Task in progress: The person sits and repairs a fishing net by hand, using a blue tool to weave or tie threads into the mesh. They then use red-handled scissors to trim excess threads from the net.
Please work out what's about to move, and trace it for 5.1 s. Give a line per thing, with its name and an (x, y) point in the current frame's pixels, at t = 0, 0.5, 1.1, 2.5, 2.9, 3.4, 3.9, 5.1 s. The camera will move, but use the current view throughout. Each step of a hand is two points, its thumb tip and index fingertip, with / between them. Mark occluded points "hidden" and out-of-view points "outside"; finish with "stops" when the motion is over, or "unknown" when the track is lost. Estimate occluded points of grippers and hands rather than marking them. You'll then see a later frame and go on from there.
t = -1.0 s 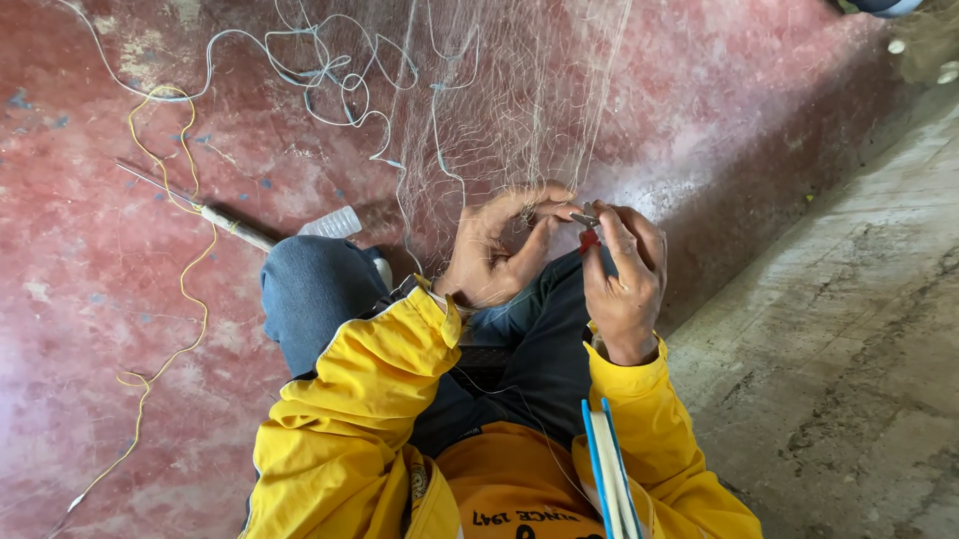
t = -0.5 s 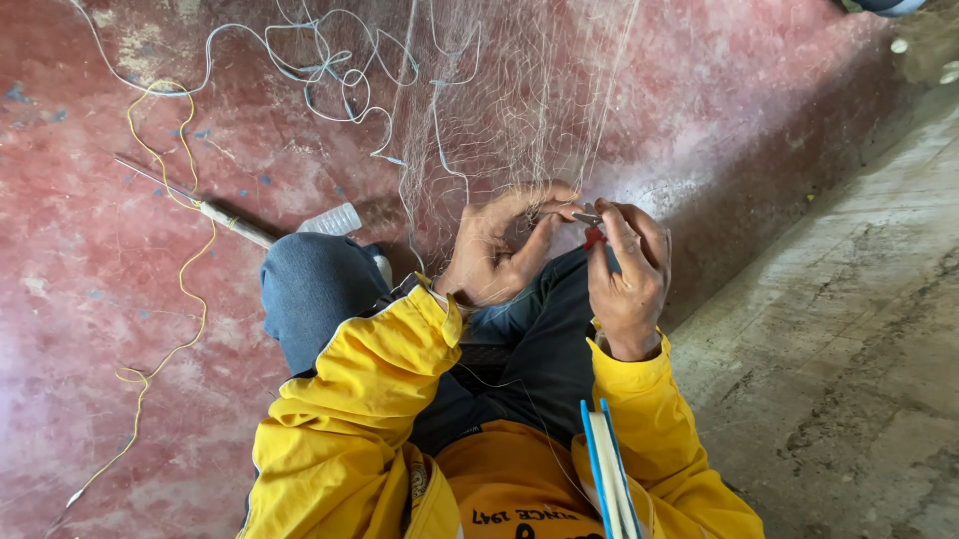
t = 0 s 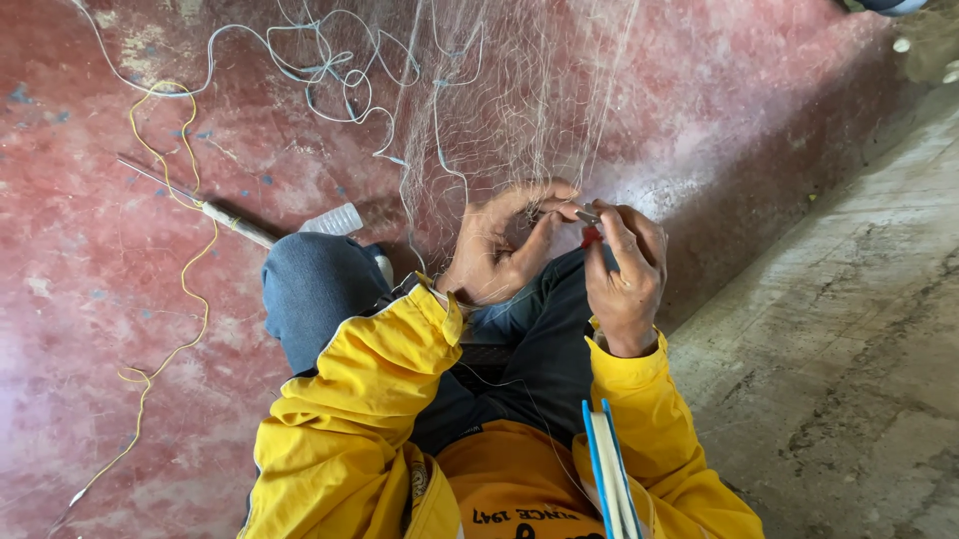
red-handled scissors: (592, 229) (592, 228) (593, 228) (591, 247) (606, 195) (647, 218) (624, 222) (591, 252)
translucent fishing net: (506, 108) (507, 106) (505, 108) (503, 99) (507, 99) (535, 103) (525, 102) (512, 106)
left hand: (558, 210)/(578, 199) (561, 211)/(577, 194) (557, 214)/(577, 196) (527, 192)/(529, 162) (524, 190)/(542, 156) (518, 186)/(534, 179) (518, 194)/(526, 186) (514, 194)/(522, 184)
right hand: (598, 227)/(599, 203) (596, 227)/(598, 203) (602, 229)/(601, 207) (553, 287)/(581, 229) (602, 246)/(587, 178) (635, 276)/(637, 205) (614, 276)/(609, 206) (568, 267)/(593, 223)

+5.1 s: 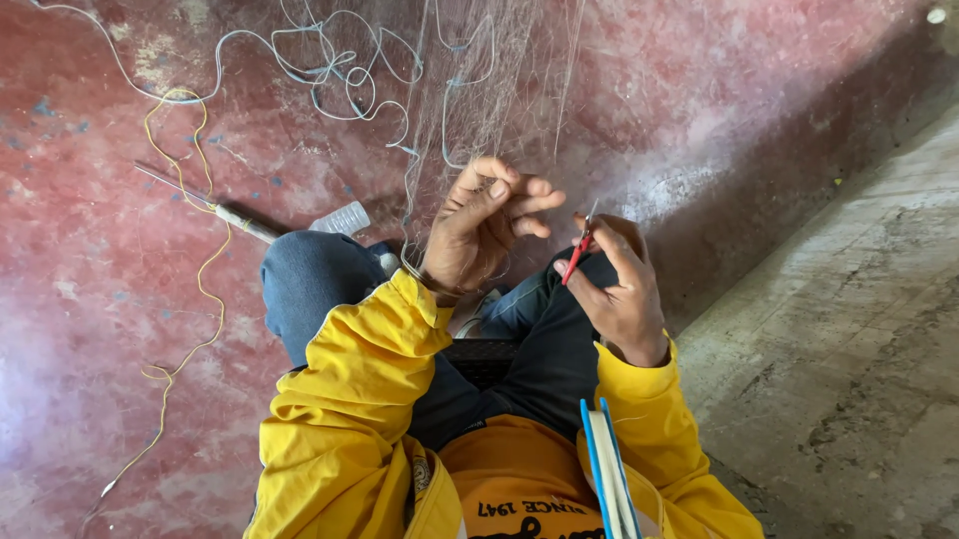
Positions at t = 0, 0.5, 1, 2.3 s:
red-handled scissors: (581, 244) (567, 291) (566, 270) (568, 264)
right hand: (559, 260)/(582, 214) (568, 337)/(550, 283) (565, 322)/(547, 256) (569, 312)/(554, 265)

